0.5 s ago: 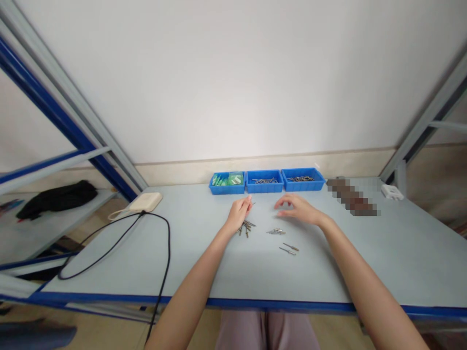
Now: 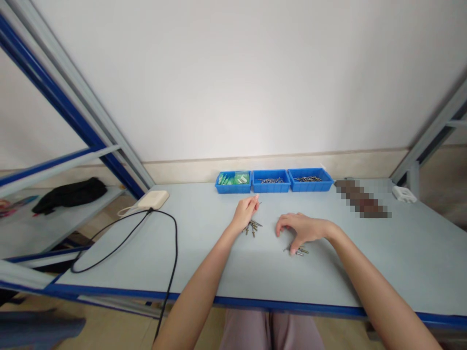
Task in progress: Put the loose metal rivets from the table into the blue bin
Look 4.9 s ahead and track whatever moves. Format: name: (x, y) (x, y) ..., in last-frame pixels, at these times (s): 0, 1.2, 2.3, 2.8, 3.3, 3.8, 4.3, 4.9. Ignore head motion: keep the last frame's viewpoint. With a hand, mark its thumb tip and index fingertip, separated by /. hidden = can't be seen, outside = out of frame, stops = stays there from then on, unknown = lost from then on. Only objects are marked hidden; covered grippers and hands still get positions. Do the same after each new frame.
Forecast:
thin metal rivet: (293, 252) (273, 208) (269, 205) (269, 203) (269, 205) stops
left hand: (258, 195)/(257, 210) (272, 209)/(269, 215) (266, 200)/(261, 210) (265, 200)/(261, 207) (265, 200)/(259, 211) (267, 200)/(259, 213) (268, 201)/(264, 211) (263, 200)/(262, 214)
right hand: (286, 248)/(279, 235) (273, 208)/(273, 209) (273, 204)/(277, 216) (274, 203)/(277, 213) (273, 204)/(281, 217) (273, 203)/(277, 215) (274, 204)/(275, 211) (276, 202)/(279, 213)

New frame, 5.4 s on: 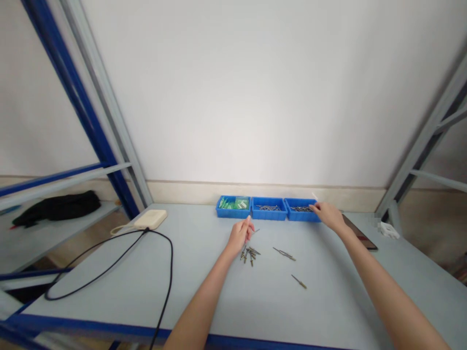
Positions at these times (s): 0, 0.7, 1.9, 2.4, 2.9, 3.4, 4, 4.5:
thin metal rivet: (289, 257) (278, 236) (273, 234) (272, 234) (271, 232) (272, 230) (272, 232) hidden
left hand: (249, 217)/(254, 231) (258, 225)/(259, 236) (268, 233)/(270, 242) (269, 231)/(266, 243) (267, 230)/(263, 240) (267, 229)/(264, 240) (267, 228)/(264, 240) (253, 216)/(256, 231)
right hand: (307, 208)/(311, 216) (280, 239)/(279, 240) (274, 232)/(278, 240) (275, 230)/(277, 240) (275, 230)/(278, 240) (275, 230)/(276, 239) (274, 232)/(275, 239) (302, 203)/(309, 210)

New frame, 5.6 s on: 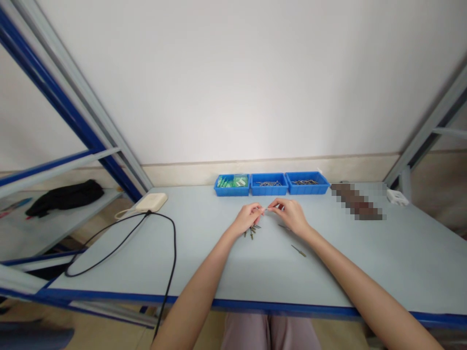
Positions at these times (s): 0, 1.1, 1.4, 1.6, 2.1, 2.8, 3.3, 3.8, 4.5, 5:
thin metal rivet: (282, 227) (282, 227) (282, 227) (282, 227) (282, 227) (282, 227) (282, 227) (282, 227) (266, 208) (266, 209)
left hand: (265, 209)/(263, 216) (265, 206)/(262, 212) (264, 205)/(261, 213) (265, 205)/(261, 214) (265, 206)/(261, 215) (265, 206)/(261, 216) (258, 199)/(258, 210) (247, 193)/(250, 203) (262, 207)/(262, 216) (264, 208)/(262, 216)
right hand: (269, 207)/(268, 210) (272, 208)/(272, 215) (272, 207)/(273, 215) (272, 206)/(273, 214) (273, 206)/(272, 213) (273, 205)/(275, 216) (277, 199)/(277, 209) (294, 189)/(300, 187) (270, 209)/(271, 212) (271, 209)/(271, 211)

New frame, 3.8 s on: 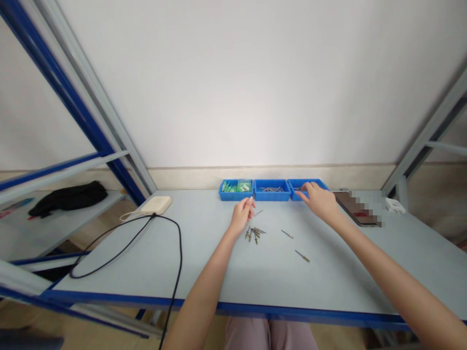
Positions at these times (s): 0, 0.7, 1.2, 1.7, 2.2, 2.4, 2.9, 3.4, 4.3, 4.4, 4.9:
thin metal rivet: (303, 257) (303, 257) (303, 257) (303, 257) (303, 257) (303, 257) (303, 257) (303, 257) (303, 257) (301, 255) (275, 214)
thin metal rivet: (287, 234) (271, 213) (272, 213) (273, 215) (274, 214) (274, 212) (276, 212) (276, 215) hidden hidden hidden
left hand: (253, 198)/(255, 208) (267, 212)/(266, 221) (269, 213)/(266, 220) (270, 213)/(268, 220) (270, 212)/(266, 221) (270, 213)/(269, 219) (271, 213)/(270, 220) (273, 216)/(269, 221) (263, 204)/(261, 215) (263, 205)/(262, 216) (269, 212)/(266, 223)
right hand: (297, 195)/(303, 193) (274, 214)/(274, 217) (276, 214)/(275, 216) (277, 212)/(280, 224) (277, 211)/(279, 222) (278, 211)/(277, 217) (280, 210)/(278, 215) (279, 213)/(279, 217) (302, 240)/(308, 236) (300, 255)/(306, 250) (277, 214)/(281, 219)

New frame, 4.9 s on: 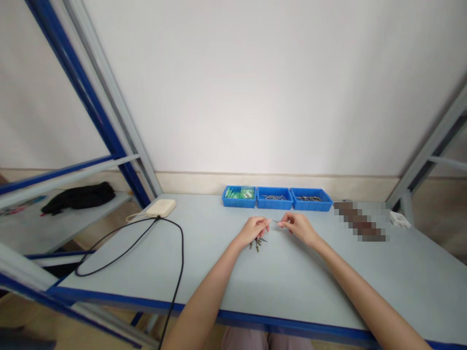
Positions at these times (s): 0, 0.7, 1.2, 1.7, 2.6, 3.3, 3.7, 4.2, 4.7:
thin metal rivet: hidden hidden hidden hidden hidden (260, 221) (260, 221) (272, 222) (273, 221)
left hand: (271, 221)/(269, 232) (273, 222)/(270, 230) (274, 221)/(270, 229) (274, 221)/(271, 227) (273, 219)/(271, 225) (247, 201)/(249, 211) (252, 204)/(253, 215) (270, 219)/(268, 227) (272, 218)/(265, 228)
right hand: (280, 223)/(283, 228) (280, 222)/(281, 229) (280, 221)/(282, 227) (280, 220)/(280, 224) (280, 220)/(280, 224) (314, 189)/(320, 197) (264, 219)/(262, 218) (276, 220)/(275, 222) (275, 220)/(278, 230)

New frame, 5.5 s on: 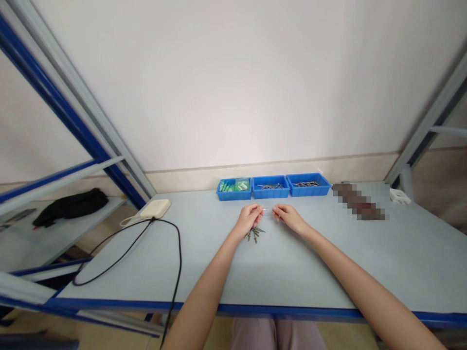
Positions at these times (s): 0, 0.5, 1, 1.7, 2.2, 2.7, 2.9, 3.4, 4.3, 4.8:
thin metal rivet: (269, 210) (269, 209) (269, 209) (301, 176) hidden hidden hidden hidden hidden hidden
small bunch of metal rivets: (260, 229) (260, 229) (260, 229) (260, 229) (260, 229) (258, 234) (262, 225) (267, 218) (267, 210) (267, 210)
left hand: (265, 206)/(263, 215) (264, 205)/(262, 216) (264, 204)/(262, 215) (257, 199)/(257, 211) (251, 196)/(249, 199) (255, 202)/(256, 208) (260, 205)/(260, 211) (266, 212)/(264, 218) (263, 205)/(260, 215) (263, 205)/(259, 217)
right hand: (272, 208)/(274, 217) (273, 206)/(277, 216) (273, 205)/(277, 215) (302, 175)/(304, 187) (278, 206)/(281, 208) (262, 231)/(264, 232) (266, 221)/(267, 224) (272, 212)/(271, 215) (272, 208)/(272, 216) (273, 208)/(273, 217)

